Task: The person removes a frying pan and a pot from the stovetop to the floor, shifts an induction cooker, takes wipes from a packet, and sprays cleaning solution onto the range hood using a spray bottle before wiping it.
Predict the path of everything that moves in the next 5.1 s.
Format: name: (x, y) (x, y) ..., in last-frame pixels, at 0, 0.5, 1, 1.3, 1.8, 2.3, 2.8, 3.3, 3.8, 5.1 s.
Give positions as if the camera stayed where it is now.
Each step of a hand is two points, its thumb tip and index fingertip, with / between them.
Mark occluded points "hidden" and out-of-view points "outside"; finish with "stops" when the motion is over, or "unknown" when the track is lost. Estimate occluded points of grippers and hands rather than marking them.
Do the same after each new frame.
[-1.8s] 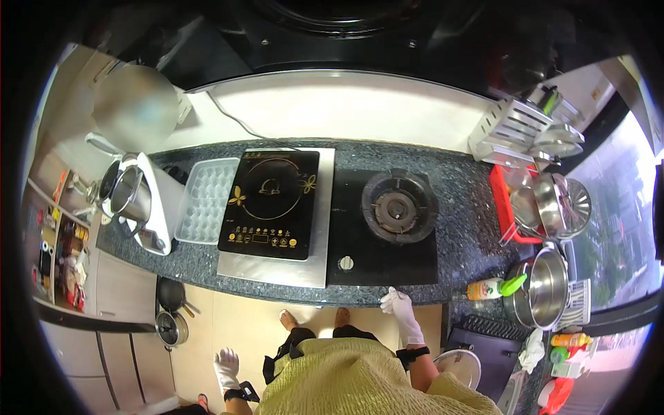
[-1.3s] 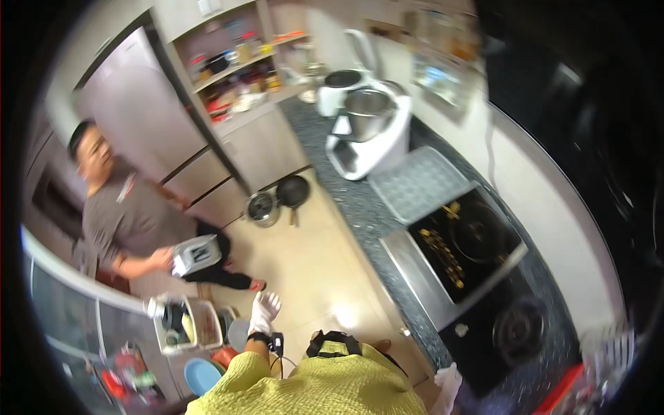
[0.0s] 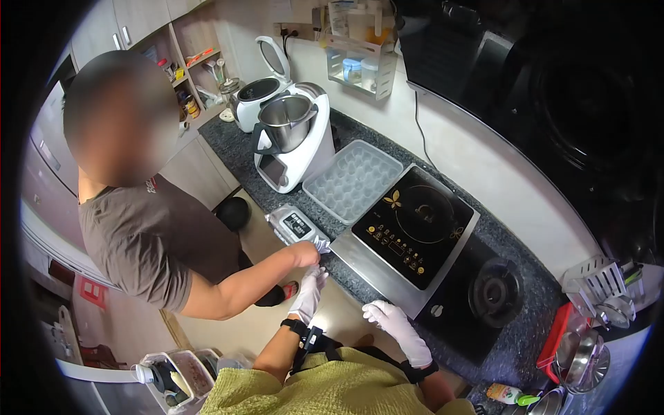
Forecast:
silver wipes packet: (297, 227) (293, 220) (283, 210) (284, 214) (283, 208) (296, 221) (293, 222) (301, 221) (294, 217) (292, 216)
left hand: (318, 269)/(320, 266) (299, 262)/(301, 263) (291, 247)/(297, 245) (290, 256)/(296, 253) (285, 242)/(290, 245) (290, 246)/(289, 239) (293, 243)/(286, 235) (294, 237)/(287, 230) (292, 228)/(288, 218) (293, 203)/(294, 204)
right hand: (371, 308)/(364, 308) (331, 249)/(332, 246) (295, 240)/(307, 220) (294, 234)/(305, 223) (296, 231)/(307, 219) (298, 230)/(306, 222) (305, 210)/(312, 218) (334, 209)/(334, 205) (307, 224)/(305, 219) (306, 211)/(308, 207)

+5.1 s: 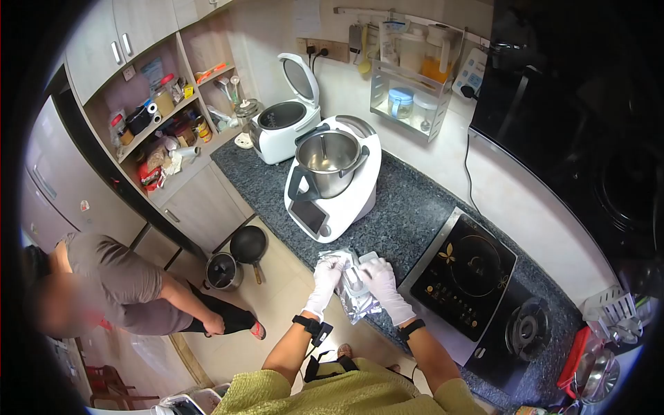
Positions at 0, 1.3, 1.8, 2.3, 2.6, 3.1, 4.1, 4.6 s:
white wipes: hidden (350, 263) (355, 272) (406, 277) (410, 309) (406, 295) (355, 272) (357, 275)
right hand: (360, 272)/(362, 267) (348, 271)/(356, 271) (360, 267)/(357, 267) (425, 284)/(418, 283) (430, 306)/(424, 306) (413, 306)/(410, 304) (354, 279)/(356, 281) (349, 276)/(353, 277)

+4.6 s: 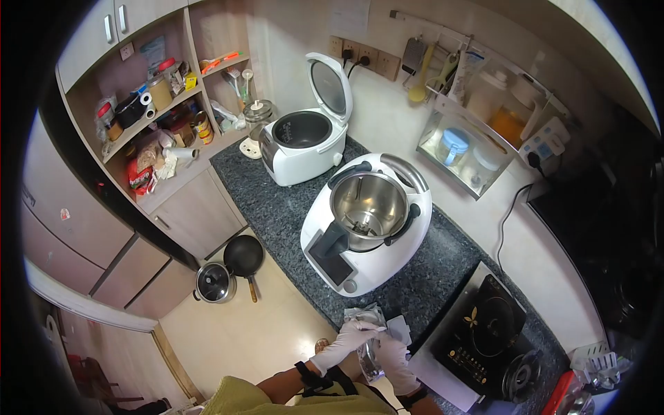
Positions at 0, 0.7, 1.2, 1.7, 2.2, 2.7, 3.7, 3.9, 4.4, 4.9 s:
white wipes: (380, 332) (402, 361) (445, 380) (440, 383) (381, 351) (379, 342) stops
left hand: (378, 332)/(379, 327) (379, 329)/(380, 326) (378, 333)/(381, 331) (370, 369)/(373, 357) (344, 362)/(347, 354) (331, 358)/(333, 351) (294, 220)/(298, 223) (302, 205)/(308, 211) (316, 145)/(321, 141) (332, 66)/(335, 58)
right hand: (376, 341)/(380, 341) (409, 348)/(407, 348) (491, 376)/(488, 381) (452, 378)/(450, 374) (396, 328)/(402, 324) (393, 327)/(401, 314) (432, 281)/(426, 276) (417, 267)/(414, 262) (418, 262)/(419, 258) (436, 300)/(434, 295)

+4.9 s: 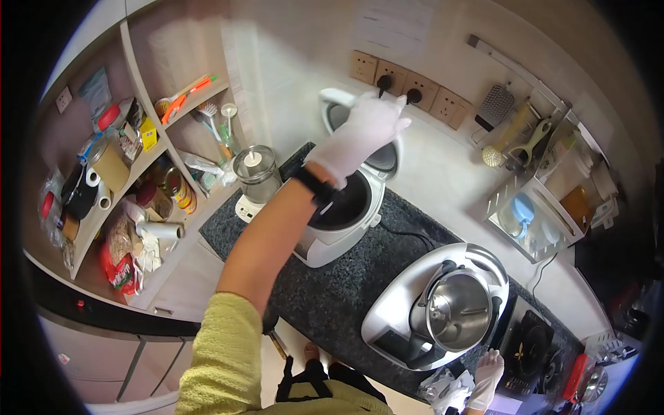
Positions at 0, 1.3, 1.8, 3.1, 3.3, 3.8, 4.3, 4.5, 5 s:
white food processor with steel bowl: (441, 308) (442, 306) (445, 307) (426, 306) (413, 301) (398, 297) (395, 291) (395, 286) (397, 281)
left hand: (401, 123)/(398, 105) (392, 274)/(395, 282) (396, 274)/(398, 287) (355, 278)/(353, 279) (341, 276)/(340, 277) (324, 274)/(324, 272) (320, 273)/(320, 268) (317, 274)/(315, 267) (335, 262)/(336, 256)
right hand: (501, 356)/(497, 350) (472, 340)/(476, 328) (481, 331)/(473, 325) (474, 321)/(467, 312) (465, 317)/(458, 308) (452, 305)/(445, 297) (451, 295)/(444, 287) (451, 290)/(444, 283) (447, 288)/(440, 283)

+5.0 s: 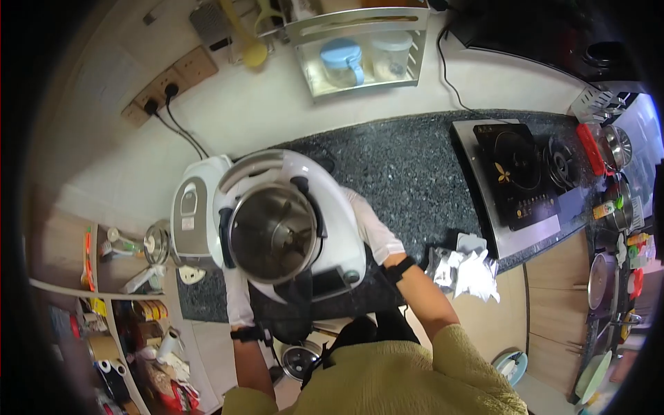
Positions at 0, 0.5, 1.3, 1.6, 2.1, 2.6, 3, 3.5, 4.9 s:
silver wipes packet: (454, 269) (454, 269) (454, 269) (452, 265) (447, 264) (460, 277) (468, 268) (449, 272) (449, 272)
white wipes: (476, 276) (476, 276) (476, 276) (476, 276) (477, 275) (477, 258) (487, 250) (533, 230) (567, 264)
left hand: (236, 259)/(239, 252) (244, 279)/(242, 268) (287, 308)/(277, 306) (400, 313)/(390, 308) (480, 289)/(477, 276) (470, 263)/(471, 261) (495, 256)/(496, 253) (530, 255)/(532, 253) (584, 271)/(577, 261)
right hand: (340, 190)/(331, 191) (368, 249)/(366, 239) (448, 329)/(441, 313) (509, 281)/(508, 272) (505, 278)/(502, 266) (512, 271)/(509, 262) (527, 247)/(513, 249) (565, 208)/(563, 211) (594, 239)/(591, 239)

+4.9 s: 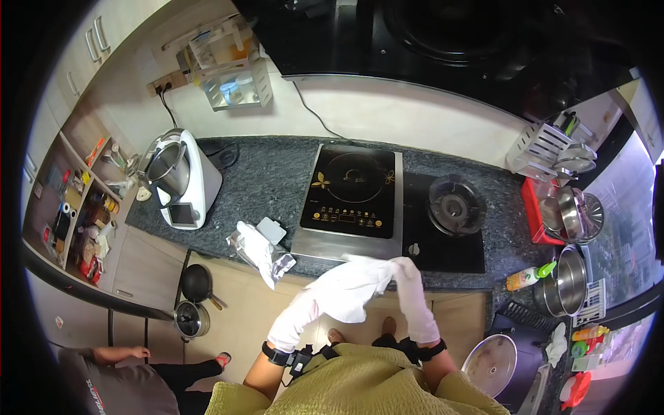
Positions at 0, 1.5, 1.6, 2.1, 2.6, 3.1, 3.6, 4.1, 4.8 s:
white wipes: (352, 286) (436, 265) (433, 259) (425, 249) (439, 257) (450, 276) (413, 277) (417, 275) (403, 222)
spray bottle with green nozzle: (527, 277) (527, 277) (527, 277) (527, 277) (527, 277) (527, 277) (532, 276) (520, 265) (435, 250)
left hand: (328, 281)/(342, 275) (436, 243)/(440, 237) (437, 240)/(441, 235) (425, 244)/(429, 237) (404, 250)/(407, 246) (450, 271)/(451, 264) (414, 263)/(415, 261) (415, 262)/(417, 261) (398, 216)/(401, 210)
right hand: (393, 267)/(389, 264) (462, 264)/(434, 273) (465, 261)/(425, 273) (452, 266)/(446, 250) (462, 262)/(464, 246) (475, 258)/(479, 247) (543, 265)/(561, 273) (536, 249)/(546, 239) (444, 246)/(443, 221)

